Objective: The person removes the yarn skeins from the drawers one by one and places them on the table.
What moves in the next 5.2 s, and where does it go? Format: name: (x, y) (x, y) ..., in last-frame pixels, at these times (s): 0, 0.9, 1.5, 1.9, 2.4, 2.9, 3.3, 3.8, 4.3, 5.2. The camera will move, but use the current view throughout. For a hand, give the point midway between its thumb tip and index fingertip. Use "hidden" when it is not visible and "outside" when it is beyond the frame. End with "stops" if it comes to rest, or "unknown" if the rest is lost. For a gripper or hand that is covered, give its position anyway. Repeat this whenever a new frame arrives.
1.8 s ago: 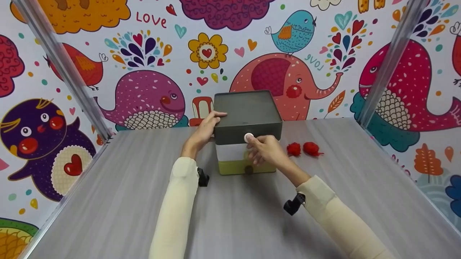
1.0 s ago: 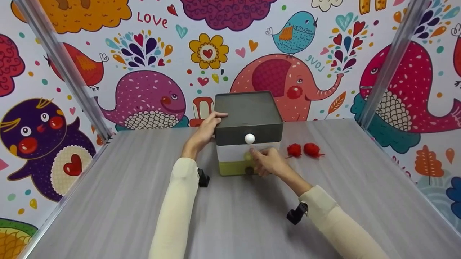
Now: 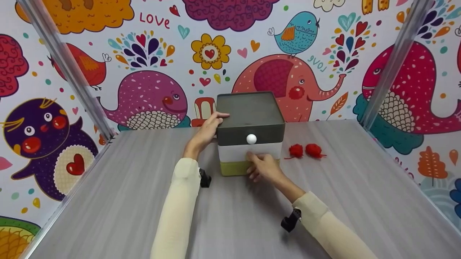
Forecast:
white drawer with green knob: (249, 152) (250, 155) (252, 158) (253, 160) (253, 164) (253, 167) (254, 169) (253, 172) (255, 175) (254, 177)
right hand: (247, 162) (247, 167) (248, 173) (250, 179) (250, 185) (251, 190) (252, 194) (252, 201) (252, 207) (258, 212)

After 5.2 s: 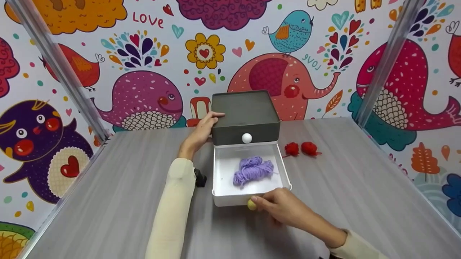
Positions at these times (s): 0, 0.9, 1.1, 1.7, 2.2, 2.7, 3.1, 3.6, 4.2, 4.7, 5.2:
long purple yarn skein: (254, 173) (254, 173) (249, 174) (248, 172) (249, 172) (255, 164) (264, 159) (280, 153) (295, 150) (295, 158) (295, 161)
right hand: (255, 210) (252, 182) (252, 180) (250, 175) (250, 175) (255, 168) (264, 164) (281, 158) (297, 157) (297, 164) (296, 166)

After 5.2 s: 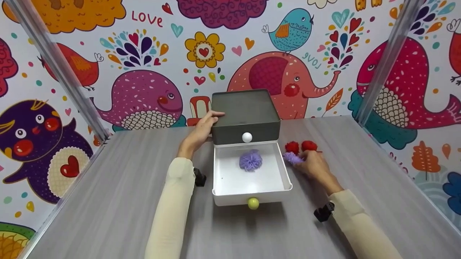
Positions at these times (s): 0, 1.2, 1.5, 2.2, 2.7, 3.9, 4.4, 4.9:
long purple yarn skein: (295, 160) (300, 169) stops
right hand: (296, 165) (290, 157) (286, 153) (270, 154) (257, 164) (249, 169) (250, 169) (250, 163)

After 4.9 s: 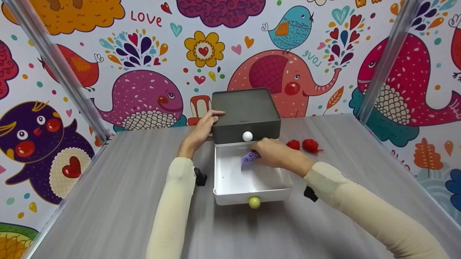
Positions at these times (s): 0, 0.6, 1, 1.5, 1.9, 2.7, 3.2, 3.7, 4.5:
short fluffy purple yarn skein: (251, 158) (263, 144) (275, 139) (297, 139) (306, 144) (314, 151) (317, 161) stops
right hand: (251, 162) (263, 150) (274, 147) (296, 147) (306, 151) (315, 156) (319, 162) (320, 159) (307, 143)

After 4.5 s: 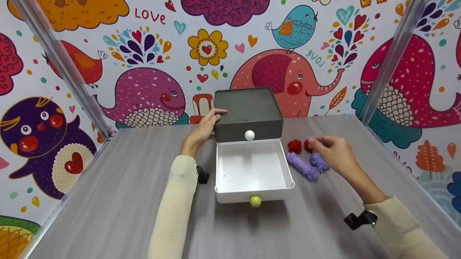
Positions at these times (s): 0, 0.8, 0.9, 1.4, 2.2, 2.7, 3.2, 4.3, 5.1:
white drawer with green knob: (254, 173) (254, 173) (254, 173) (254, 173) (253, 173) (253, 173) (253, 170) (250, 157) (248, 151)
right hand: (309, 143) (279, 178) (275, 183) (263, 200) (253, 215) (252, 211) (252, 203) (247, 174) (246, 164)

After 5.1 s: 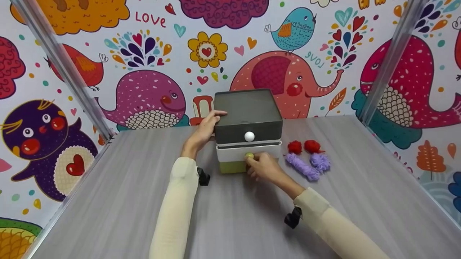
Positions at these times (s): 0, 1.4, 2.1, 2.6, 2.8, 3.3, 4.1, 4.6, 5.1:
green drawer with dark knob: (244, 168) (244, 168) (247, 166) (248, 168) (249, 169) (249, 173) (251, 180) (253, 184) (253, 185)
right hand: (246, 165) (251, 175) (248, 174) (248, 177) (249, 181) (248, 188) (251, 203) (252, 212) (255, 216)

